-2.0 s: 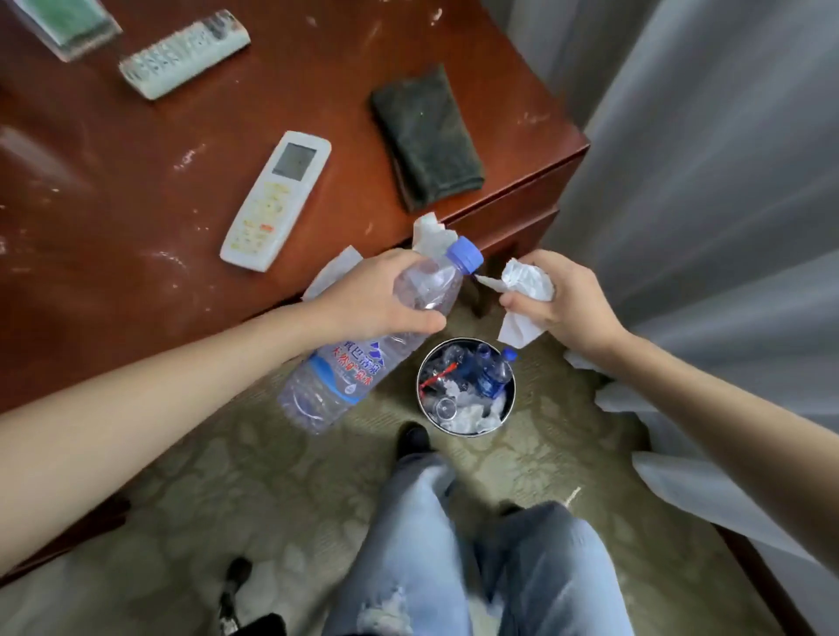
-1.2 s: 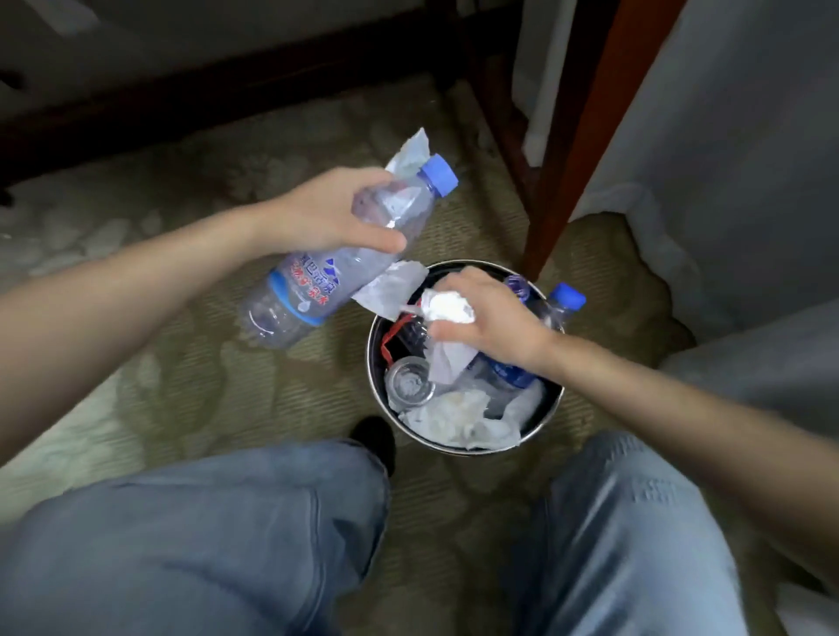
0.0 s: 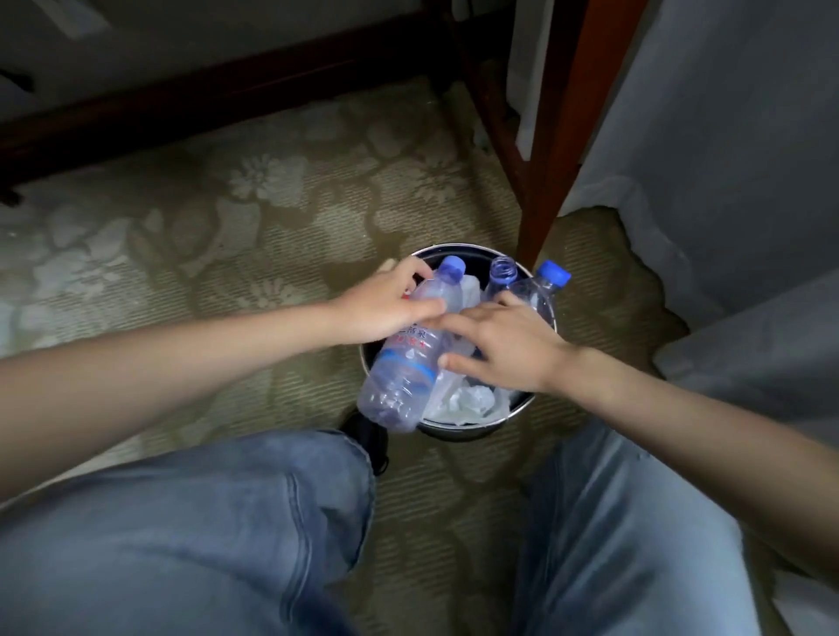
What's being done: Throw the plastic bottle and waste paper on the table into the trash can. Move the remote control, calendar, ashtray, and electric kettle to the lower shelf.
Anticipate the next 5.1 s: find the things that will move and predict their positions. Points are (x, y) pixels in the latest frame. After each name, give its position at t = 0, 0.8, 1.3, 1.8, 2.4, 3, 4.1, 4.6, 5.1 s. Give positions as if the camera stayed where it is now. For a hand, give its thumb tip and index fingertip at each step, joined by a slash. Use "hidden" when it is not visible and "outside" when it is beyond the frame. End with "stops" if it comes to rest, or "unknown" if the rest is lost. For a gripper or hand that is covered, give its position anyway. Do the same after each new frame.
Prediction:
clear plastic bottle with blue cap and red-lettered label: (414, 348) (392, 331) (392, 331) (392, 331) (392, 331) (392, 331) hidden hidden hidden
left hand: (449, 303)/(435, 280) (387, 146)/(403, 110) unknown
right hand: (438, 360)/(421, 322) (495, 194)/(489, 184) unknown

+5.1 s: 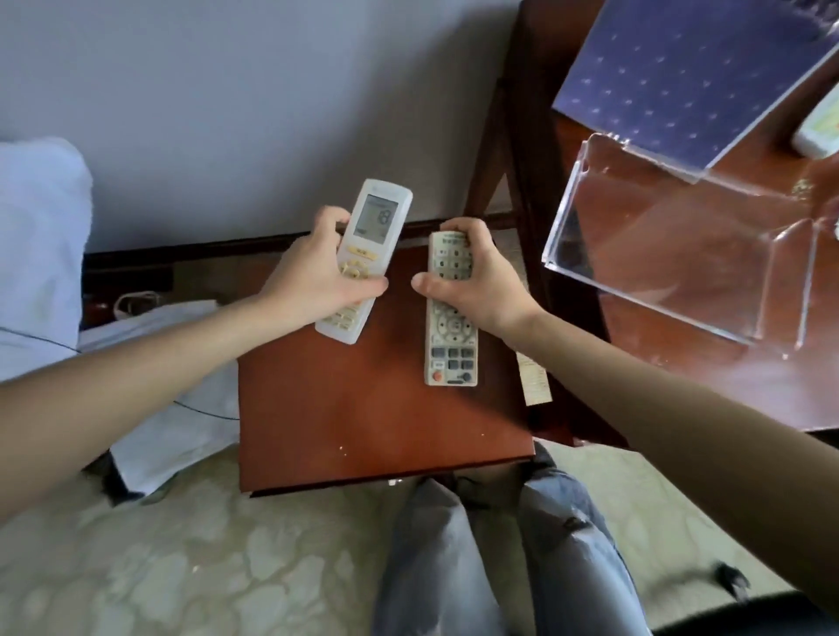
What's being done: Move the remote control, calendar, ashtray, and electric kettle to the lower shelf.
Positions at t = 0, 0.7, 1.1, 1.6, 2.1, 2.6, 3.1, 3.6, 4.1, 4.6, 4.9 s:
white air-conditioner remote: (363, 261) (393, 321) stops
gray TV remote: (451, 308) (443, 322) (434, 319) stops
purple standing desk calendar: (701, 66) (701, 66) (701, 66) (701, 66) (701, 66) outside (707, 13) (457, 188) (434, 268) (427, 346) (460, 393)
clear acrylic tray: (682, 243) (682, 243) (682, 243) (682, 243) (682, 243) (680, 243) (561, 296) (302, 359) (307, 375) (313, 372) (313, 372)
left hand: (390, 282)/(357, 223) (410, 329)/(386, 291) (406, 334)/(388, 293) (402, 279)/(412, 244) (578, 177)/(584, 140) (580, 207)/(595, 136) (466, 236)/(514, 167) (245, 288)/(292, 246) (293, 307)/(330, 290) (350, 316)/(368, 304) (381, 386)/(408, 360)
right hand: (410, 277)/(440, 228) (423, 299)/(454, 270) (421, 319)/(447, 282) (445, 274)/(432, 244) (739, 143)/(781, 100) (771, 85)/(798, 44) (739, 122)/(767, 68) (494, 283)/(494, 250) (459, 336)/(459, 318) (456, 411)/(455, 389) (496, 431)/(492, 418)

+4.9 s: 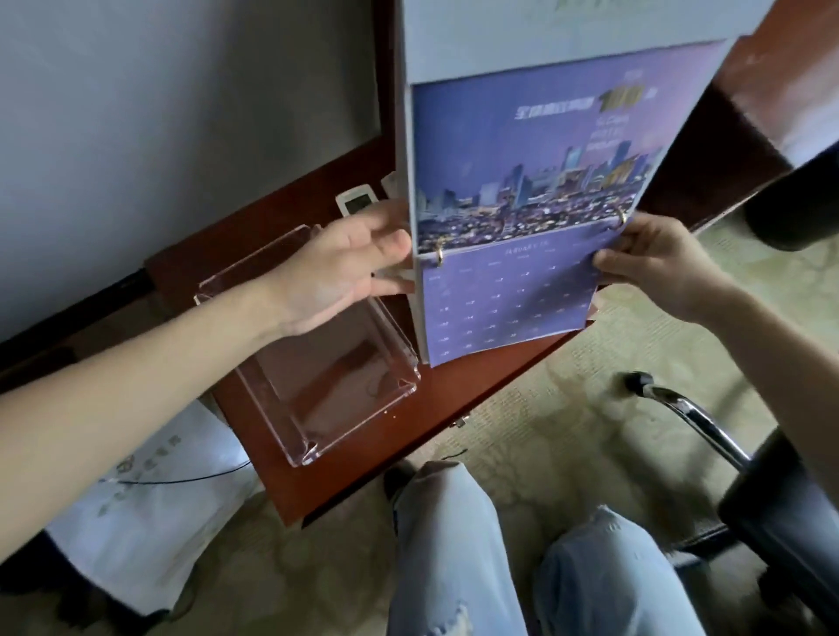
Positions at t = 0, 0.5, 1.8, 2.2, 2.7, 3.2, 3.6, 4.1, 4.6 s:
white air-conditioner remote: outside outside outside outside outside outside outside (188, 77) (275, 272)
purple standing desk calendar: (531, 216) (533, 245) (513, 264) stops
clear glass ashtray: outside outside outside outside outside outside outside outside (313, 352)
left hand: (428, 244)/(436, 220) (460, 292)/(471, 271) outside outside outside outside outside (174, 158)/(155, 37) (245, 326)/(257, 259)
right hand: (582, 263)/(577, 240) (570, 266)/(572, 252) outside outside outside outside outside (127, 96)/outside (244, 384)/(316, 281)

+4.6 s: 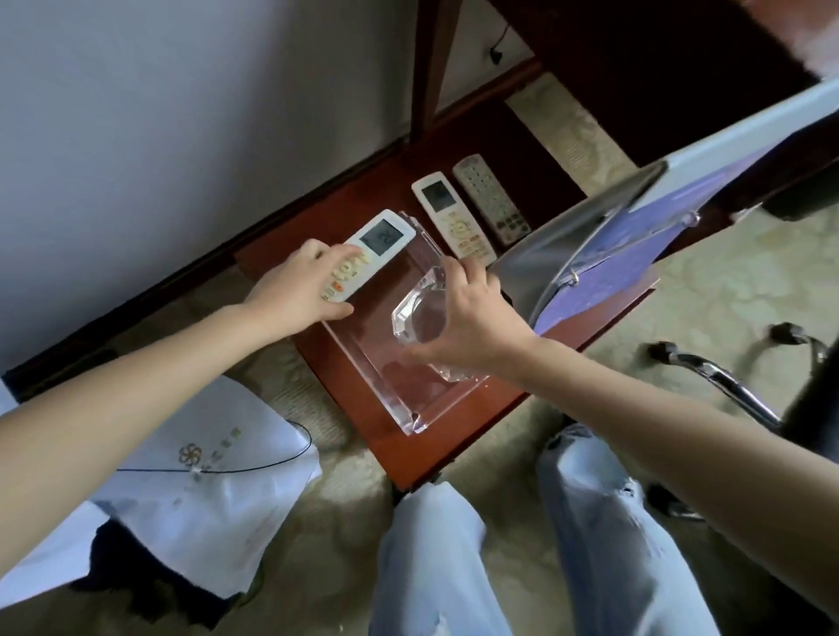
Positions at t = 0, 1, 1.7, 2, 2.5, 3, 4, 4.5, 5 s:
clear glass ashtray: (439, 324) (412, 326) stops
left hand: (354, 307)/(360, 244) (352, 255)/(365, 234) outside outside outside outside outside outside outside
right hand: (390, 354)/(433, 259) (434, 287)/(427, 274) outside outside outside outside outside outside outside

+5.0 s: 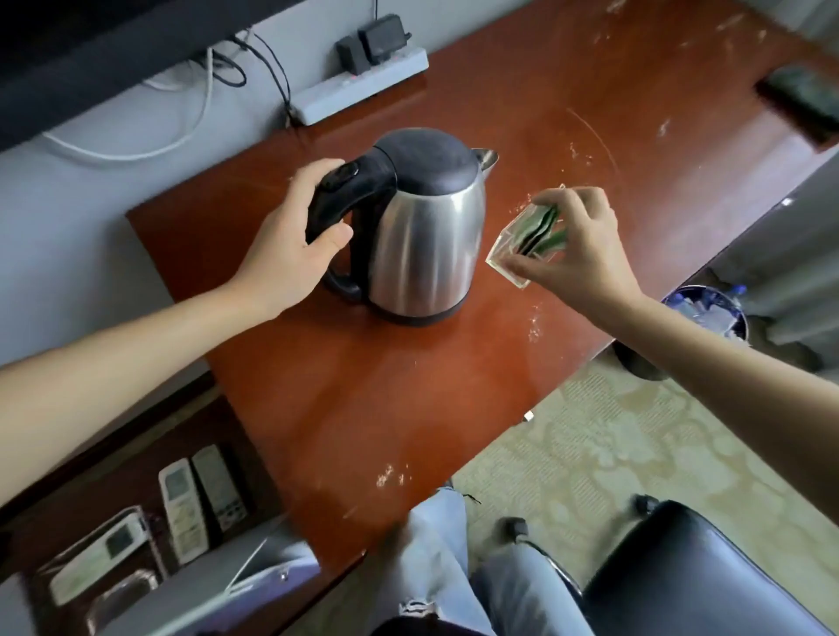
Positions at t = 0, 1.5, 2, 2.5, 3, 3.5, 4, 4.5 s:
clear acrylic tray: (107, 584) (107, 584) (107, 584) (107, 584) (146, 606) outside (123, 628) (123, 628)
stainless steel electric kettle: (414, 228) outside outside (24, 494) outside (13, 538) (15, 550) (15, 550)
clear holder with green tea packets: (530, 241) outside (116, 614) (150, 592) (154, 626) stops
left hand: (344, 229)/(346, 169) outside outside outside outside outside outside outside
right hand: (505, 263)/(532, 204) outside outside/(71, 605) (63, 619)/(104, 572) (61, 559)/(107, 529) (80, 571)/(99, 548) outside outside

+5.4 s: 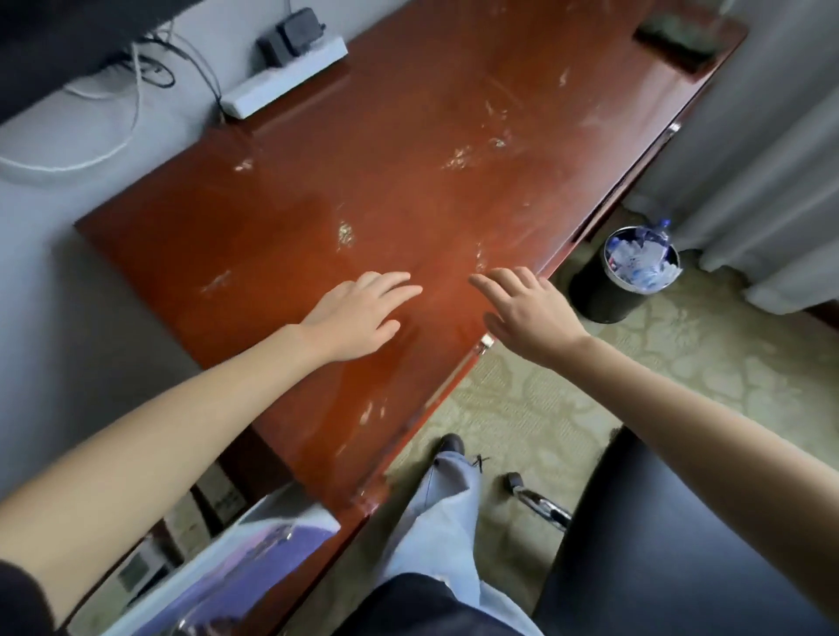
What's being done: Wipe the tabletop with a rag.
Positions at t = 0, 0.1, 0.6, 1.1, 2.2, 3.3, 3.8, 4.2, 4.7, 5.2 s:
dark green folded rag: (679, 41) (679, 41) (679, 41) (679, 41) outside outside outside (513, 16) outside (513, 19)
left hand: (400, 313)/(419, 278) (430, 276)/(442, 243) (535, 153)/(538, 128) (593, 54)/(588, 39) (543, 23)/(540, 10) (471, 26)/outside (455, 28)/(456, 8) (451, 35)/(452, 17) (449, 39)/(450, 26) (460, 48)/(458, 34)
right hand: (493, 315)/(482, 283) (508, 274)/(501, 247) (598, 159)/(590, 136) (656, 55)/(654, 35) outside outside outside (521, 18)/(498, 21) outside (519, 21)/(496, 23)

